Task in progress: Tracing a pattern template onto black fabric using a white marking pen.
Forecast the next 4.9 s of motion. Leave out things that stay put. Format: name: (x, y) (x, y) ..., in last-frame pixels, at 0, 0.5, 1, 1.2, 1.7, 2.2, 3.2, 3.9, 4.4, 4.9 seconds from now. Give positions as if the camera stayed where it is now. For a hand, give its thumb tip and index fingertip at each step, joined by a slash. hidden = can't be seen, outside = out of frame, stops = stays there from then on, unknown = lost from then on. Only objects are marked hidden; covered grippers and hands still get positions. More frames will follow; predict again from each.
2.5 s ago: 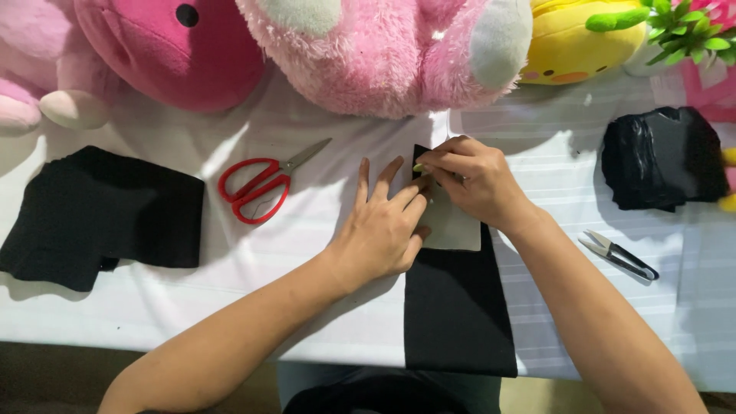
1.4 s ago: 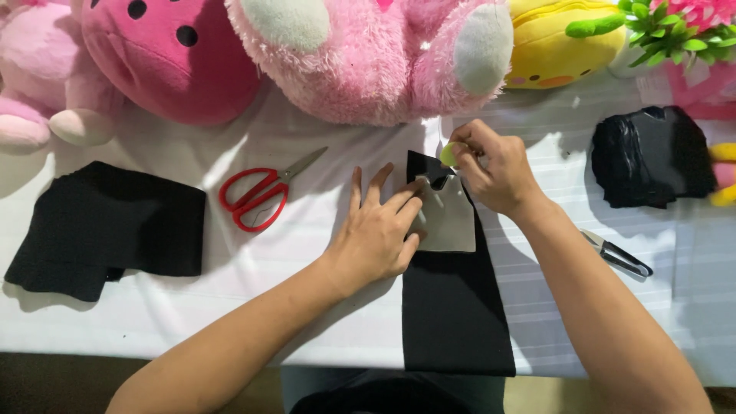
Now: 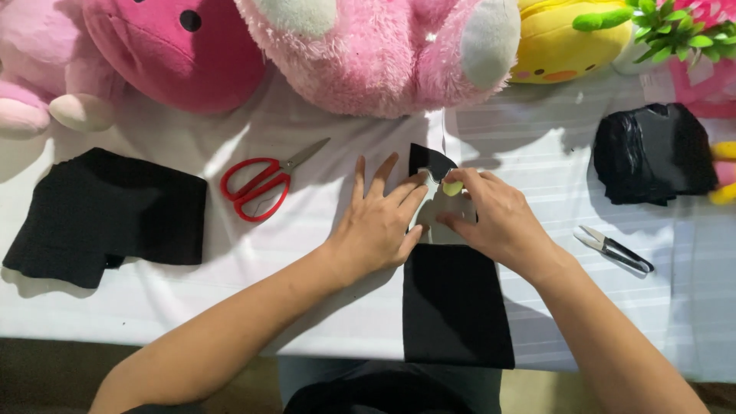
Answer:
round yellow-green tailor's chalk: (452, 187) (451, 189) (450, 189) (451, 189) (432, 174) (423, 192) (411, 191) (411, 191) (419, 184) (427, 177)
left hand: (421, 226)/(426, 186) (414, 226)/(419, 201) (416, 223)/(389, 187) (417, 225)/(390, 192) (406, 222)/(388, 191) (408, 222)/(388, 190) (405, 226)/(402, 180) (407, 231)/(414, 173) stops
right hand: (444, 220)/(449, 182) (442, 219)/(448, 182) (440, 220)/(444, 184) (442, 219)/(444, 182) (424, 180)/(426, 174) (421, 196)/(417, 190) (410, 197)/(409, 192) (411, 192)/(408, 187) (409, 199)/(409, 195) (435, 177)/(429, 173)

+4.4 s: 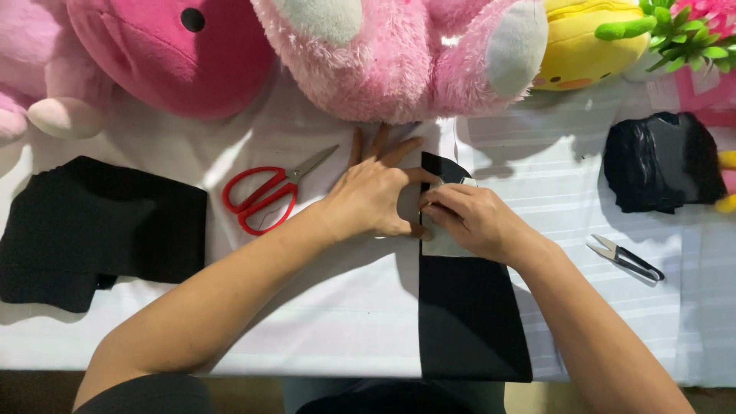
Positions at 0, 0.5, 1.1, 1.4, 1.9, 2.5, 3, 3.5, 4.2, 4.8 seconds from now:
round yellow-green tailor's chalk: (436, 194) (444, 187) (447, 186) (448, 186) (450, 186) (448, 190) (449, 190) (457, 182) (479, 146) (453, 178)
left hand: (435, 249)/(439, 187) (433, 247)/(437, 185) (430, 244)/(436, 182) (437, 248)/(442, 182) (424, 241)/(428, 184) (425, 236)/(426, 180) (420, 234)/(416, 247) (427, 244)/(423, 249) stops
right hand: (426, 209)/(425, 206) (452, 187)/(446, 182) (426, 207)/(425, 206) (428, 207)/(426, 204) (442, 204)/(444, 183) (438, 209)/(440, 186) (440, 208)/(444, 189) (451, 197)/(454, 180) (480, 150)/(476, 150) (457, 181)/(459, 180)

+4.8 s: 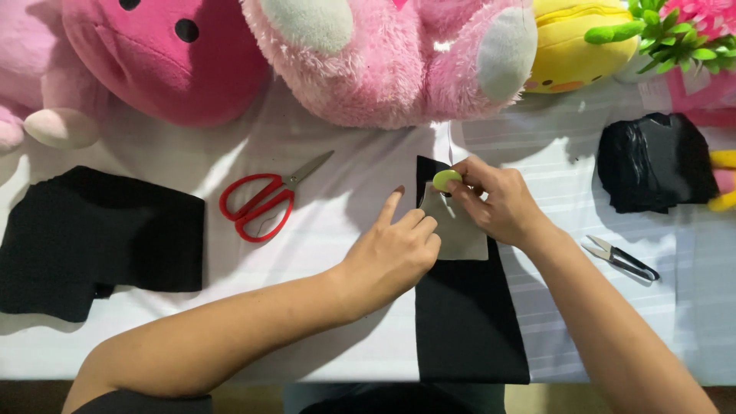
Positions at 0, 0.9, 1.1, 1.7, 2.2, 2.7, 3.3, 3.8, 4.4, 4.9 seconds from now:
round yellow-green tailor's chalk: (446, 181) (447, 178) (447, 179) (447, 180) (448, 180) (482, 169) (452, 197) (463, 183) (456, 174) (449, 175)
left hand: (419, 246)/(416, 252) (424, 244)/(421, 240) (425, 242)/(419, 231) (427, 242)/(426, 201) (428, 240)/(425, 195) (429, 247)/(431, 194) (423, 245)/(431, 191) (425, 244)/(431, 197) stops
right hand: (451, 184)/(452, 182) (450, 182)/(451, 182) (450, 183)/(451, 182) (453, 184)/(452, 182) (452, 185)/(453, 184) (481, 170)/(477, 174) (459, 199)/(460, 199) (467, 188)/(467, 187) (462, 193)/(455, 193) (445, 194)/(446, 192)

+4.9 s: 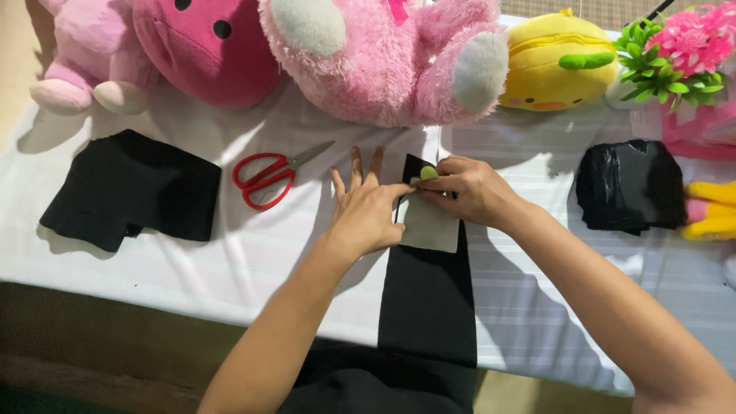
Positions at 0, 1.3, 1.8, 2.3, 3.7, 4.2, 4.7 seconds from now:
round yellow-green tailor's chalk: (429, 174) (451, 147) (451, 173) (458, 168) (461, 182) stops
left hand: (401, 229)/(409, 191) (428, 226)/(428, 236) (429, 227)/(436, 217) (427, 230)/(439, 209) stops
right hand: (424, 190)/(424, 189) (451, 157)/(439, 141) (453, 177)/(453, 168) (458, 174)/(457, 169) (463, 187)/(461, 182) stops

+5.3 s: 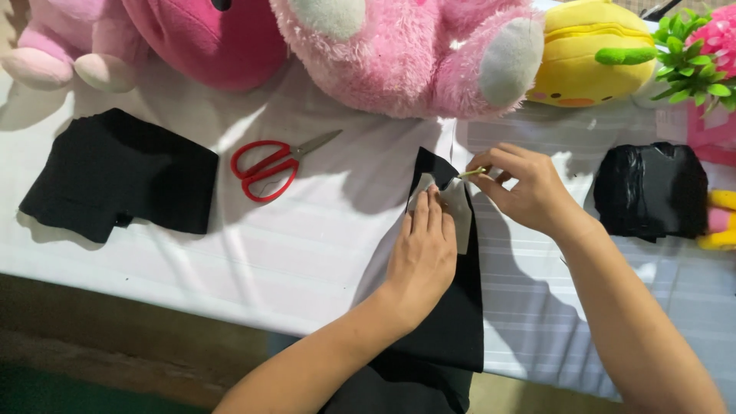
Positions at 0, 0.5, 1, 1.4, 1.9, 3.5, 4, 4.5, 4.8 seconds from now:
round yellow-green tailor's chalk: (473, 173) (425, 179) (422, 183) (419, 183) (415, 189) (504, 162) stops
white top-shaped pattern template: (453, 209) (453, 209) (453, 209) (453, 209) (453, 209) (364, 189) (333, 188) stops
left hand: (437, 234)/(442, 211) (435, 233)/(439, 200) (440, 242)/(439, 204) (440, 242)/(437, 204) (439, 242)/(438, 203) (356, 207)/(360, 179) outside (486, 373)/(484, 359) (443, 225)/(451, 212)
right hand: (474, 177)/(470, 171) (428, 169)/(423, 174) (426, 173)/(423, 180) (430, 167)/(434, 182) (421, 172)/(432, 190) (488, 252)/(477, 233) (416, 302)/(411, 296) (511, 284)/(507, 281) (604, 297)/(615, 278)

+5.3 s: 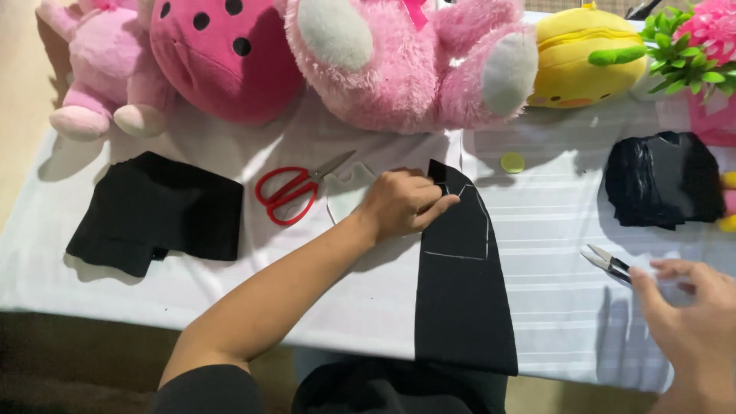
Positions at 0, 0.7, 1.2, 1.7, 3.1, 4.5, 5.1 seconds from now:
long tapered black fabric strip: (462, 282) (470, 273) (478, 262) (485, 278) (477, 281) (482, 291) (478, 301)
black-handled thread snips: (613, 266) (609, 225) (501, 195) (509, 196) (505, 202) (511, 206) (515, 200)
left hand: (454, 195)/(421, 207) (440, 192)/(436, 181) (444, 182)/(449, 167) (418, 206)/(433, 205) (435, 197)/(456, 191) (437, 198)/(452, 199) (444, 207)/(461, 192)
right hand: (640, 269)/(661, 284) (610, 247)/(611, 241) (478, 186)/(493, 184) (479, 181)/(490, 186) (477, 191)/(483, 195) (481, 192)/(486, 197) (486, 186)/(493, 185)

